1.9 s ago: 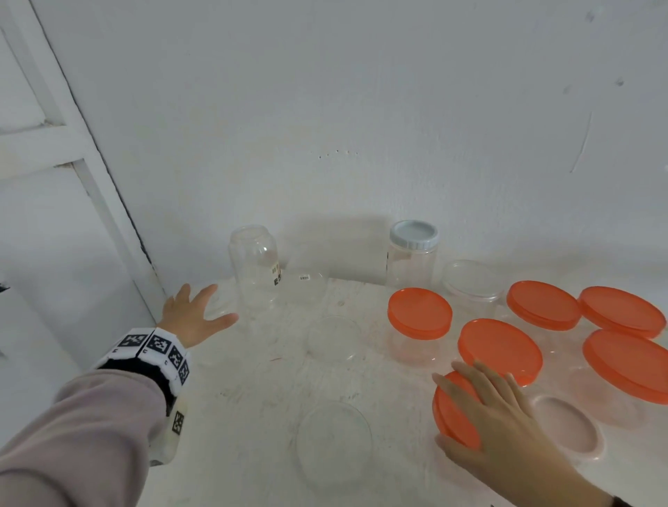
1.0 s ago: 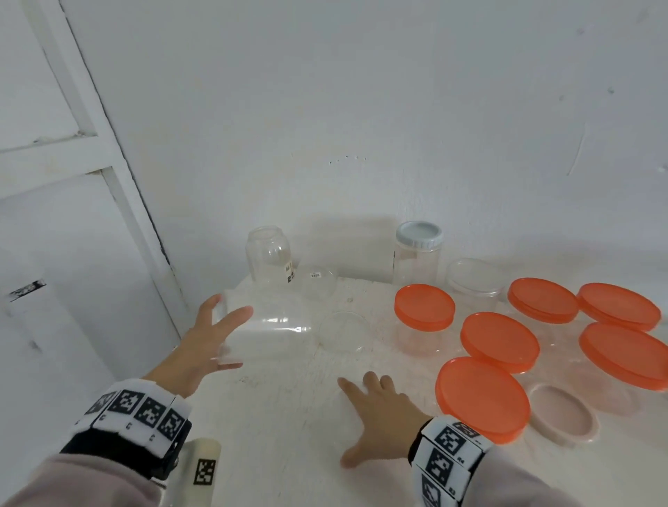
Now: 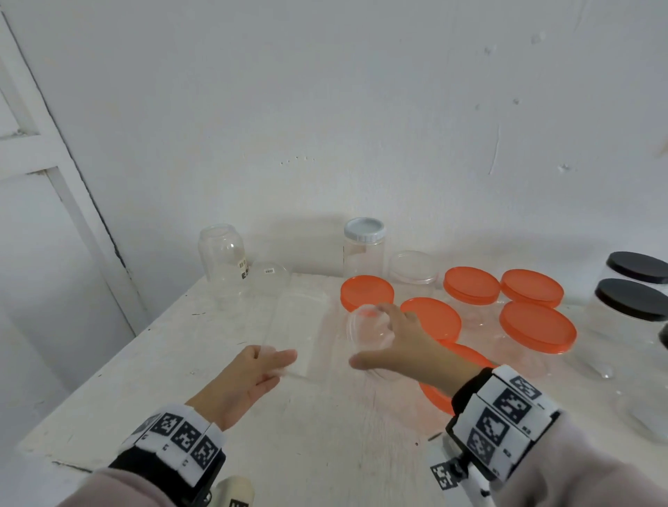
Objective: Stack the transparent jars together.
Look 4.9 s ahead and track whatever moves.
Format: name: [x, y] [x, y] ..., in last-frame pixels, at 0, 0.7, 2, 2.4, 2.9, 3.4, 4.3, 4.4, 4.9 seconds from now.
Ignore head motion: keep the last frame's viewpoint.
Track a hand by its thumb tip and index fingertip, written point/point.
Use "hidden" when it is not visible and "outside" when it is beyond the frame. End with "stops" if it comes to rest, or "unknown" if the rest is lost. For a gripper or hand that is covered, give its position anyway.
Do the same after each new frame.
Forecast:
clear plastic jar: [295, 335] [350, 379] [353, 392] [354, 393] [354, 393] [354, 393] [355, 360] [358, 354] [354, 347]
clear round lid: [372, 330] [354, 345] [351, 357] [351, 356] [352, 358] [352, 357] [358, 330] stops
left hand: [296, 359]/[280, 356] [359, 430]/[336, 353] [370, 408]/[346, 338] [371, 408]/[350, 333] [372, 406]/[353, 335] [370, 408]/[354, 340] [331, 360]/[317, 307] [311, 326]/[299, 286] [270, 253]/[261, 236]
right hand: [349, 364]/[372, 304] [355, 376]/[347, 297] [344, 402]/[328, 325] [326, 387]/[335, 329] [332, 390]/[330, 330] [342, 396]/[325, 328] [332, 346]/[345, 299] stops

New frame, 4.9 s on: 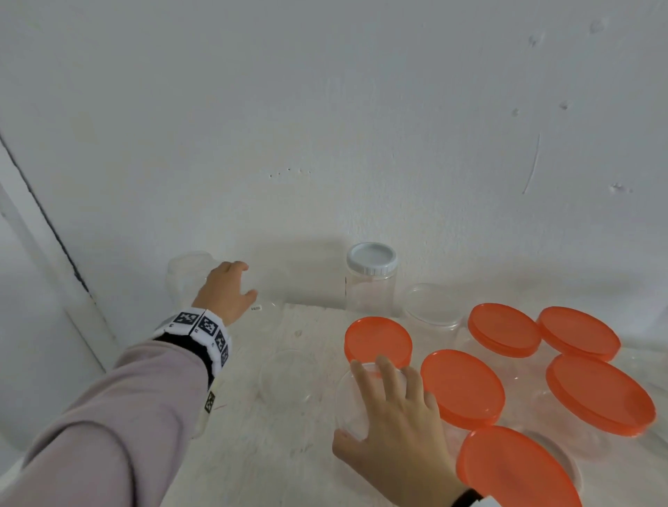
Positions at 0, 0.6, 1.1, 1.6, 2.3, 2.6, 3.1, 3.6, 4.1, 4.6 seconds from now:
clear plastic jar: [367, 434] [366, 425] [364, 426] [389, 424] stops
clear round lid: [374, 405] [373, 400] [375, 401] [393, 399] stops
clear plastic jar: [265, 294] [263, 298] [257, 307] [156, 373] [181, 441] [183, 445] [197, 434] [245, 467] [263, 489] [263, 497]
clear round lid: [289, 382] [289, 382] [289, 382] [287, 386] [285, 391] [293, 419] [292, 416] [282, 399] [257, 443] [259, 445]
left hand: [256, 288]/[244, 266] [290, 309]/[261, 278] [269, 334]/[224, 284] [103, 376]/[147, 378] [130, 427]/[182, 434] [173, 433]/[195, 441] [206, 486]/[186, 416] outside/[224, 421] outside/[245, 411] outside/[243, 415]
right hand: [336, 430]/[348, 359] [328, 483]/[356, 421] [335, 426]/[352, 354] [287, 381]/[292, 331] [266, 415]/[293, 354] [269, 452]/[310, 387] [249, 453]/[305, 363] [244, 449]/[292, 337] outside/[239, 388] [262, 502]/[238, 401]

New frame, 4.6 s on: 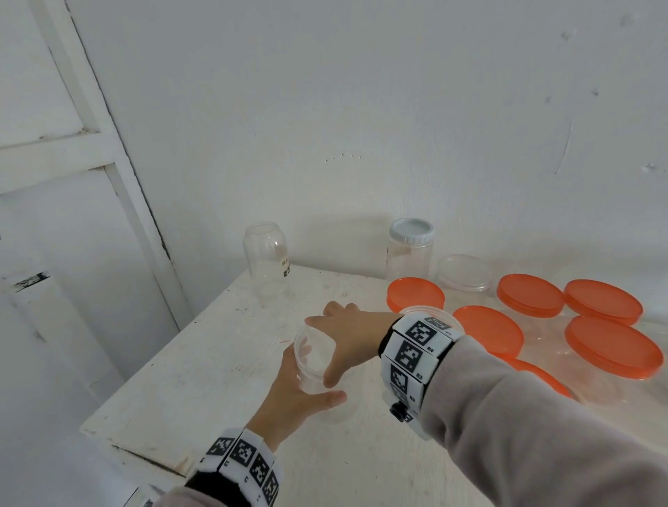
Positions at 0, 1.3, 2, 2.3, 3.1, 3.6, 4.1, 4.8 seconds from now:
left hand: [347, 399]/[310, 335] [348, 398]/[315, 337] [349, 399]/[313, 332] [349, 398]/[310, 332] [348, 399]/[312, 334] [349, 398]/[313, 335] [352, 398]/[316, 336] [288, 314]/[289, 286]
right hand: [328, 385]/[307, 323] [313, 381]/[291, 324] [299, 373]/[291, 329] [304, 372]/[299, 316] [308, 382]/[299, 328] [301, 374]/[307, 321] [296, 367]/[313, 316] [296, 362]/[318, 313]

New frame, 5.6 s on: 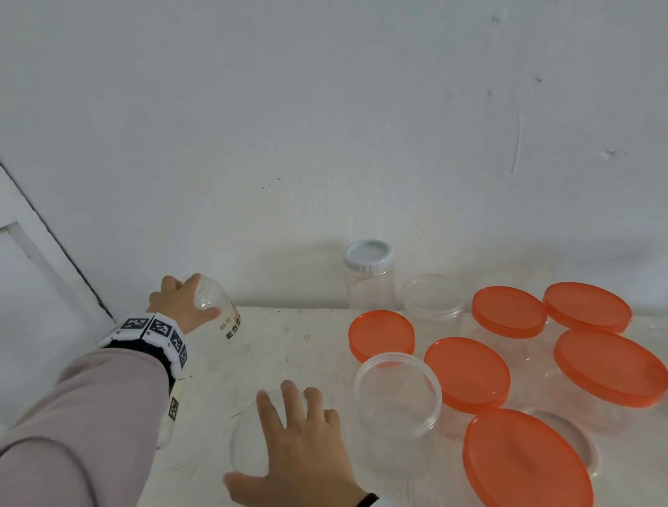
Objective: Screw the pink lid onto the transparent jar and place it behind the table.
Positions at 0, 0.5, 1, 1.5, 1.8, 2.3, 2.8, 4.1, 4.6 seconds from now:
clear plastic jar: [273, 465] [275, 465] [302, 423] [320, 389] stops
clear round lid: [271, 436] [273, 434] [299, 393] [314, 360] stops
tall clear jar with label: [214, 308] [216, 318] [176, 334] [177, 387] [236, 398] [339, 421] [405, 474] outside outside
pink lid: [569, 439] [569, 439] [569, 439] [569, 439] [569, 439] [569, 439] [563, 451] [476, 446] [432, 485]
left hand: [218, 307]/[197, 275] [215, 320]/[192, 295] [172, 349]/[119, 317] [100, 435]/[147, 429] [159, 431]/[248, 445] [289, 448]/[353, 442] [348, 480]/[405, 489] outside/[413, 457] outside/[406, 430]
right hand: [226, 476]/[260, 390] [231, 478]/[260, 388] [274, 432]/[287, 353] [289, 379]/[312, 331] [392, 335]/[394, 293] [559, 428]/[533, 382] [554, 492]/[521, 405] outside/[425, 374] outside/[365, 421]

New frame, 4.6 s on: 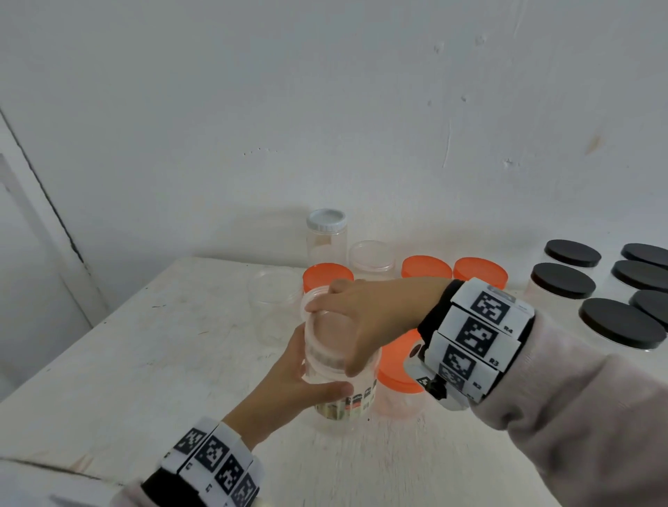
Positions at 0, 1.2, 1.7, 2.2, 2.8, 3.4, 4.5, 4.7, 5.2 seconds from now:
tall clear jar with label: [341, 381] [341, 382] [341, 382] [342, 383] [341, 384] [339, 384] [253, 348] [187, 303] [173, 239]
pink lid: [338, 337] [341, 342] [342, 342] [343, 343] [341, 343] [338, 340] [253, 307] [178, 268] [159, 219]
left hand: [354, 389]/[329, 315] [354, 390]/[330, 316] [352, 389]/[331, 317] [352, 393]/[330, 319] [352, 390]/[331, 320] [355, 391]/[330, 324] [247, 365]/[258, 290] [172, 326]/[183, 272] [175, 245]/[160, 223]
right hand: [343, 368]/[302, 304] [306, 363]/[320, 316] [312, 363]/[316, 312] [320, 366]/[310, 313] [334, 375]/[304, 314] [311, 372]/[314, 310] [300, 259]/[287, 228] [316, 240]/[304, 209] [335, 241]/[309, 211]

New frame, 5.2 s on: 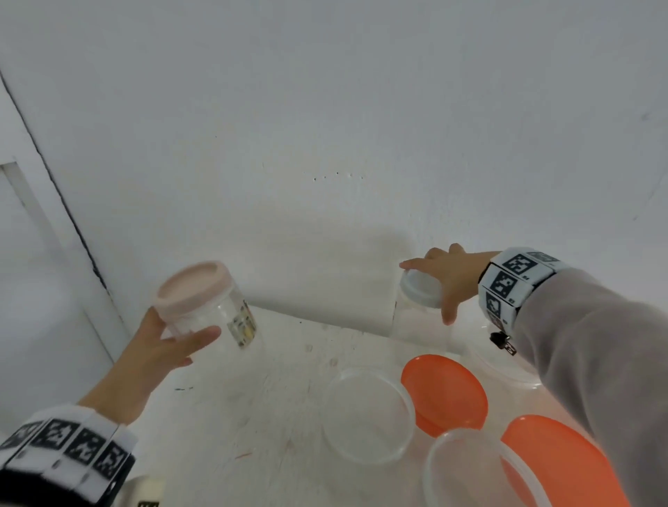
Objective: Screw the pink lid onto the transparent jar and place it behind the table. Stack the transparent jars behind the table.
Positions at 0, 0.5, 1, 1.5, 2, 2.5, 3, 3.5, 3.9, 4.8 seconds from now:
clear plastic jar: [475, 493] [475, 493] [475, 493] [475, 493] [475, 493] outside [445, 300] [413, 315] [411, 316] [420, 321]
clear round lid: [483, 479] [483, 479] [483, 479] [483, 479] [483, 479] outside [471, 265] [422, 291] [420, 295] [422, 300]
clear plastic jar: [365, 439] [365, 439] [365, 439] [365, 439] [365, 439] [367, 436] [348, 339] [363, 318] [361, 311] [364, 312]
clear round lid: [367, 415] [367, 415] [367, 415] [367, 415] [367, 415] [371, 406] [354, 314] [367, 299] [364, 293] [368, 291]
tall clear jar with label: [212, 319] [253, 282] [259, 278] stops
pink lid: [193, 289] [248, 253] [255, 247] stops
clear jar with pale blue lid: [421, 310] [331, 284] [304, 284] stops
left hand: [214, 339]/[194, 284] [272, 283]/[227, 259] [271, 289]/[229, 257] [269, 296]/[227, 261] [384, 428]/[366, 340] [381, 463]/[357, 350] [372, 352]/[337, 289] [382, 322]/[344, 282] [379, 313]/[341, 278] [389, 329]/[374, 287]
right hand: [446, 322]/[402, 266] [322, 290]/[327, 243] [287, 277]/[306, 247] [313, 267]/[323, 228] [426, 406]/[417, 338] outside/[435, 439] [442, 319]/[443, 227] [396, 328]/[413, 287] [381, 324]/[410, 300] [436, 305]/[451, 268]

